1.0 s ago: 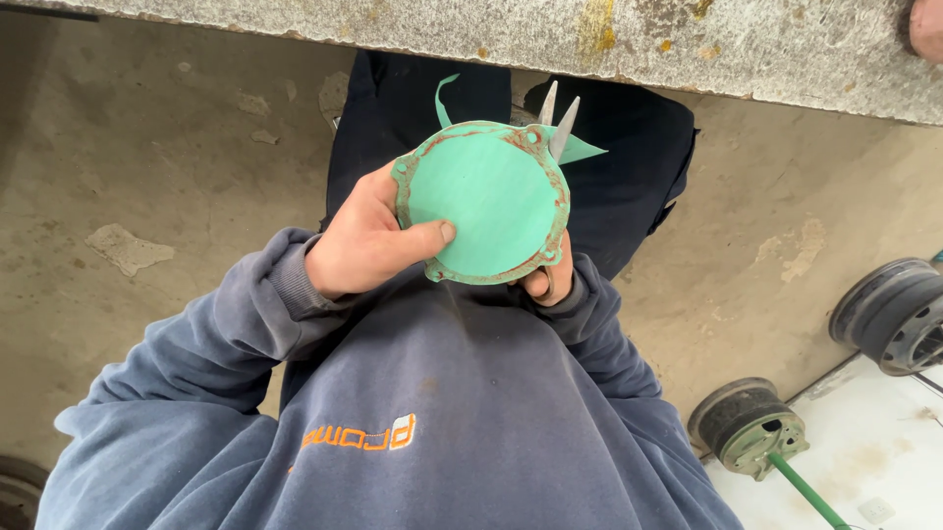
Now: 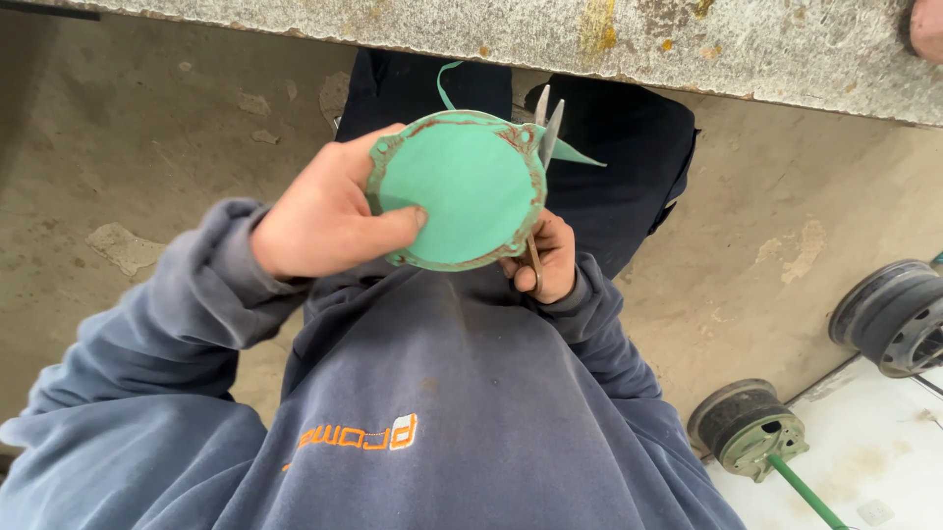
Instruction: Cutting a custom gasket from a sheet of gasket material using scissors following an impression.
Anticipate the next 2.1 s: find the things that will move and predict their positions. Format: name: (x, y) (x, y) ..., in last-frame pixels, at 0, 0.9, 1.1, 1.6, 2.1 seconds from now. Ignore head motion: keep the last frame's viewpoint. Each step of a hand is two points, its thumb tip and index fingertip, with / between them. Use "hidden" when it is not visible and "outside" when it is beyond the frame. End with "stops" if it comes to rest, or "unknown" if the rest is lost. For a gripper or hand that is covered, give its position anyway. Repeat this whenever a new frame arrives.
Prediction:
green gasket sheet with round metal flange ring: (455, 191) (409, 169) (412, 165) outside outside
metal scissors with brass handles: (535, 199) (518, 221) (525, 220) outside (659, 72)
left hand: (421, 215)/(450, 158) (354, 187)/(392, 152) (354, 188)/(403, 149) outside outside
right hand: (532, 281)/(508, 216) (507, 292)/(512, 262) (522, 300)/(521, 263) (566, 143)/(568, 90) (645, 218)/(607, 154)

